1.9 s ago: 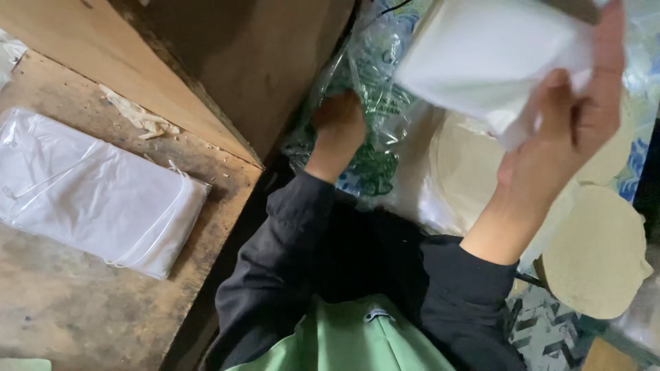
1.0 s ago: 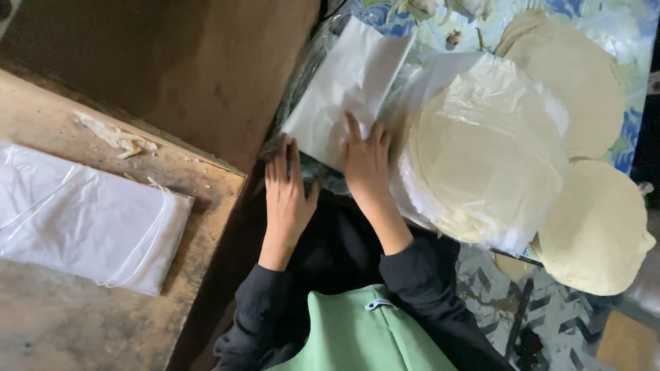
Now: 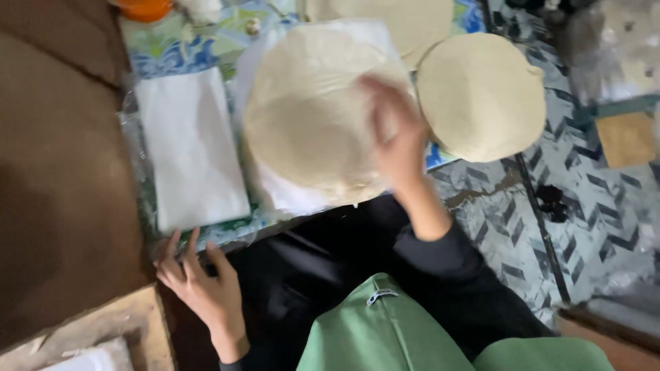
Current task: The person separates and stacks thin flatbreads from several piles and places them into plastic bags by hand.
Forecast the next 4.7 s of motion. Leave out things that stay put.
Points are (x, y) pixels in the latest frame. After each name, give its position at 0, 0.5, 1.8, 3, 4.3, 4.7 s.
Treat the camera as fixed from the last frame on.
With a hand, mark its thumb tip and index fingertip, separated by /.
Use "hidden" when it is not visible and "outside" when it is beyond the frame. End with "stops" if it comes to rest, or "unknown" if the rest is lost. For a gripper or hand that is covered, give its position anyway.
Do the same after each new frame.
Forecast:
flatbread with one brown spot: (481, 98) (481, 98) (481, 114) (524, 125) (469, 217) (328, 121)
left hand: (209, 245)/(197, 232) (292, 217)/(288, 200) (462, 168)/(441, 131) (460, 171)/(443, 130) (336, 219)/(346, 201) (260, 99)/(254, 109)
right hand: (374, 106)/(364, 80) (420, 117)/(424, 110) (440, 107)/(449, 99) (587, 127)/(591, 125) (578, 57)/(593, 18) (386, 70)/(393, 79)

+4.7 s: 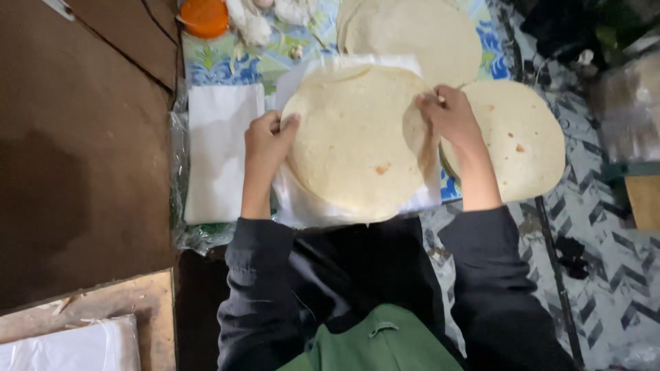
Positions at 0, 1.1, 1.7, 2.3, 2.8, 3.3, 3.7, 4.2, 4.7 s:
translucent plastic sheet: hidden hidden hidden hidden hidden (234, 157) (237, 158) (286, 111) (349, 138)
left hand: (297, 117)/(291, 124) (367, 174)/(351, 148) (354, 170)/(349, 144) (236, 182)/(206, 172) (245, 182)/(218, 171) (253, 202)/(229, 179) (267, 204)/(268, 199) (257, 202)/(255, 172) (288, 143)/(270, 142)
right hand: (417, 102)/(423, 111) (339, 107)/(335, 76) (318, 94)/(314, 59) (333, 100)/(326, 84) (289, 176)/(276, 159) (251, 160)/(234, 133) (264, 165)/(257, 154) (336, 95)/(317, 57) (412, 125)/(427, 86)

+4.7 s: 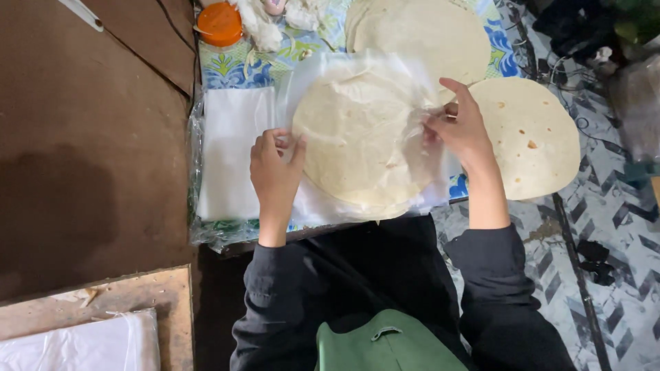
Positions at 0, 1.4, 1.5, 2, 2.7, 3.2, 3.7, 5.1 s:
translucent plastic sheet: (363, 134) (373, 146) stops
flatbread with several brown spots: (521, 137) (521, 137) (521, 137) (521, 137) (521, 137) (532, 156) stops
left hand: (305, 139)/(288, 139) (369, 144)/(349, 103) (376, 150)/(336, 111) (371, 215)/(381, 192) stops
right hand: (425, 120)/(439, 83) (375, 129)/(384, 97) (391, 137)/(401, 104) (468, 167)/(485, 152) (576, 172)/(594, 162) (603, 163)/(604, 163) (602, 162)/(603, 161) (598, 182)/(594, 179)

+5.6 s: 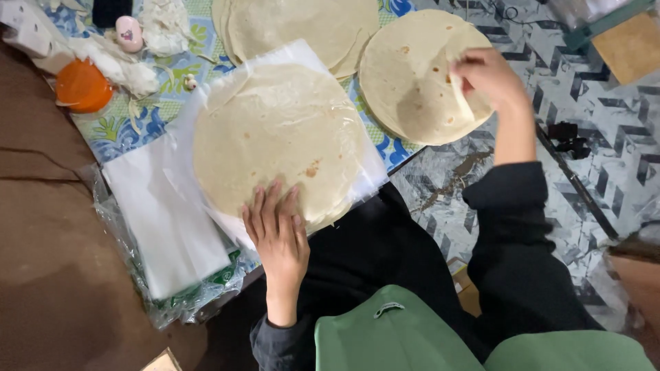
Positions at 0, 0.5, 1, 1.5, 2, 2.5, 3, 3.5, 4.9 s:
flatbread with several brown spots: (427, 77) (426, 74) (431, 72) (432, 112) (406, 215) (302, 124) (262, 123) (263, 131) (265, 130)
left hand: (295, 216)/(293, 190) (296, 214)/(293, 190) (294, 217)/(291, 191) (301, 214)/(296, 187) (400, 216)/(345, 166) (220, 191)/(209, 173) (186, 149)/(177, 157) (177, 210)/(130, 210) (207, 175)/(211, 178)
right hand: (450, 68)/(453, 74) (469, 50)/(482, 60) (423, 69)/(422, 51) (495, 120)/(489, 120) (453, 223)/(443, 230) (356, 73)/(353, 74) (290, 64)/(296, 46) (332, 126)/(322, 53) (277, 27)/(285, 54)

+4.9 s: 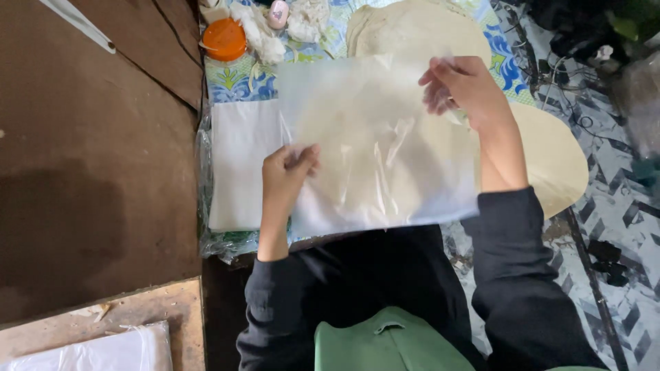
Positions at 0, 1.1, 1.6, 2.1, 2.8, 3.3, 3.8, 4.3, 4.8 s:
translucent plastic sheet: (379, 144) (366, 139) (364, 137) (359, 135) (377, 136) stops
plain pale flatbread: (541, 160) (541, 160) (541, 160) (541, 160) (541, 160) (541, 160) (517, 164) (519, 158) (520, 159)
left hand: (317, 149)/(316, 154) (302, 167)/(301, 176) (295, 89)/(288, 100) (337, 107)/(321, 79) (377, 201)/(392, 183) (384, 217)/(390, 197) (383, 208)/(382, 183) (378, 213)/(384, 190) (376, 211)/(383, 190)
right hand: (433, 62)/(425, 85) (437, 143)/(444, 106) (424, 62)/(435, 28) (383, 89)/(395, 58) (454, 162)/(482, 132) (563, 166)/(571, 149) (579, 163)/(580, 169) (589, 165)/(590, 164) (592, 175)/(590, 177)

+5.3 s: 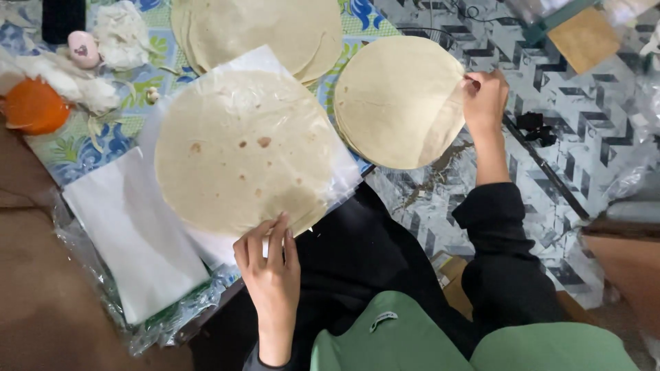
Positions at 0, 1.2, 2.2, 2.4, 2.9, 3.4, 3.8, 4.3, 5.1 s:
plain pale flatbread: (401, 102) (392, 97) (332, 119) (347, 85) (267, 215) (232, 156) (235, 146) (234, 144) (230, 157)
left hand: (287, 235)/(285, 215) (286, 235)/(278, 215) (296, 239)/(280, 216) (306, 233)/(282, 213) (254, 244)/(243, 225) (183, 173)/(179, 183) (173, 168)/(174, 184) (164, 159)/(160, 172) (161, 247)/(121, 259)
right hand: (466, 82)/(468, 77) (430, 82)/(453, 66) (366, 75)/(349, 77) (427, 38)/(396, 2) (299, 120)/(269, 129) (282, 92)/(270, 57) (282, 83)/(261, 39) (268, 70)/(248, 42) (274, 140)/(259, 91)

